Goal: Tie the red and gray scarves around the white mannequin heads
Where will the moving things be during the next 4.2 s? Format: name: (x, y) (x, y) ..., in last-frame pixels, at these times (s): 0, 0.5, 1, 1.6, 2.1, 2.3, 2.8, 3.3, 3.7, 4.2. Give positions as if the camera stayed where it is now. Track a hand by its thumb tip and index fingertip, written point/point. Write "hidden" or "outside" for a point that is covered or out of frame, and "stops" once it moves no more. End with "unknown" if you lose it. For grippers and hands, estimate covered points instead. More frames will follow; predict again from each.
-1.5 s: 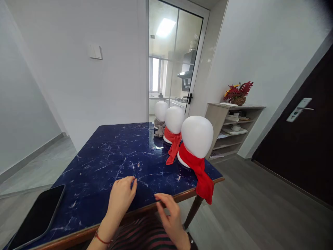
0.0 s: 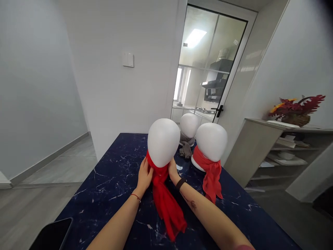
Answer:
bright red scarf: (162, 186) (159, 181) (161, 184) (159, 183) (159, 176) (157, 176) (155, 177) (157, 179) (158, 182) (155, 182)
left hand: (152, 167)/(151, 155) (146, 165)/(144, 156) (155, 176)/(158, 173) (147, 178)/(150, 176) (149, 177)/(151, 177) (147, 173)/(148, 176) (134, 172)/(136, 169) (151, 171)/(150, 179) (154, 175)/(154, 175) (137, 172)/(139, 171)
right hand: (170, 156)/(166, 153) (170, 154)/(169, 152) (163, 179)/(157, 172) (164, 176)/(161, 177) (168, 171)/(165, 171) (169, 169)/(167, 170) (175, 167)/(174, 167) (168, 173)/(163, 168) (160, 181)/(161, 183) (179, 164)/(180, 172)

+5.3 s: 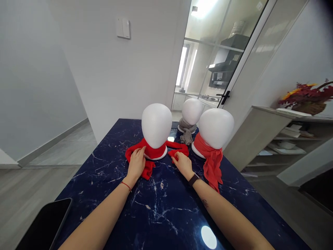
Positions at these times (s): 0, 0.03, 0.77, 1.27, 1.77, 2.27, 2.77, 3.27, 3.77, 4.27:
bright red scarf: (148, 153) (148, 154) (151, 153) (151, 159) (157, 163) (156, 160) (155, 159) (153, 159) stops
left hand: (144, 157)/(147, 147) (144, 157)/(147, 148) (148, 159)/(151, 156) (172, 178)/(179, 165) (153, 160)/(156, 151) (152, 160)/(153, 155) (152, 160)/(147, 153) (151, 161)/(146, 152) (151, 162)/(149, 151) (141, 156)/(138, 147)
right hand: (173, 157)/(175, 157) (174, 156)/(175, 156) (167, 159)/(165, 148) (166, 158)/(163, 151) (168, 160)/(163, 157) (176, 160)/(169, 149) (168, 157)/(168, 154) (166, 148)/(164, 151) (163, 147)/(164, 152) (166, 145)/(166, 150)

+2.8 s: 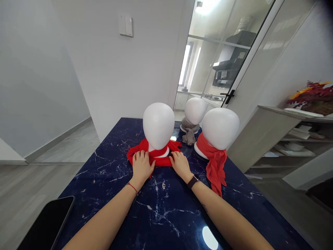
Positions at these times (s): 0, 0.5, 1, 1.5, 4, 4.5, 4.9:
white mannequin head: (158, 129) (158, 129) (155, 128) (161, 123) (151, 124) (148, 123) (159, 120)
bright red scarf: (157, 159) (155, 158) (154, 159) (154, 160) (145, 163) (145, 163) (143, 158)
left hand: (154, 160)/(149, 153) (153, 160)/(148, 151) (153, 161)/(151, 151) (143, 156)/(140, 146) (143, 151)/(135, 142) (142, 151)/(136, 143) (142, 153)/(139, 143)
right hand: (170, 157)/(170, 154) (168, 147)/(166, 151) (165, 147)/(166, 152) (168, 145)/(168, 149) (171, 147)/(171, 149) (164, 146)/(159, 149) (168, 144)/(166, 147)

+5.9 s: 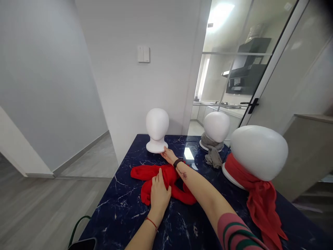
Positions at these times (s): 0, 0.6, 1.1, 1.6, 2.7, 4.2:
white mannequin head: (157, 129) (146, 128) stops
bright red scarf: (161, 178) (161, 178) (161, 178) (153, 173) (181, 142) (182, 149)
left hand: (166, 185)/(161, 169) (165, 186)/(166, 178) (168, 185)/(162, 171) (166, 185)/(165, 178) (168, 186)/(168, 177) (208, 206)/(211, 194)
right hand: (164, 145)/(164, 148) (152, 142)/(151, 143) unknown

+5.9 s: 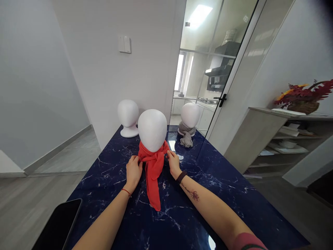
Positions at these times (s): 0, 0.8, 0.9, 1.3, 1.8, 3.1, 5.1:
coral red scarf: (153, 162) (152, 158) (152, 160) (154, 161) (148, 158) (151, 160) (144, 163)
left hand: (141, 161)/(142, 161) (130, 160)/(131, 158) (136, 161)/(136, 155) (157, 169)/(154, 169) (125, 157)/(128, 159) (142, 163)/(147, 156) (146, 163)/(135, 151)
right hand: (167, 150)/(165, 154) (168, 148)/(168, 149) (167, 148)/(166, 150) (164, 151)/(165, 153) (170, 147)/(171, 149) (156, 163)/(155, 155) (148, 148)/(157, 140)

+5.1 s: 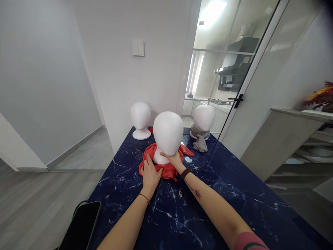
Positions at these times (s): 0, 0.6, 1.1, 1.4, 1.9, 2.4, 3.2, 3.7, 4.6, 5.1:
white mannequin head: (167, 136) (222, 110) (185, 128) (170, 135) (166, 136) stops
white mannequin head: (203, 121) (203, 121) (203, 121) (203, 121) (203, 121) (203, 121) (203, 121) (203, 120) (220, 127) (216, 148)
coral red scarf: (159, 168) (160, 157) (138, 163) (136, 165) (136, 161) (138, 157) (142, 150) (141, 148) (141, 149) (141, 154)
gray scarf: (200, 139) (200, 139) (200, 139) (200, 139) (200, 139) (200, 139) (200, 139) (199, 135) (206, 144) (206, 173)
left hand: (161, 167)/(149, 155) (147, 160)/(145, 162) (134, 154)/(132, 150) (135, 166)/(130, 164) (131, 156)/(130, 154) unknown
right hand: (163, 152)/(171, 144) (201, 128)/(203, 123) unknown

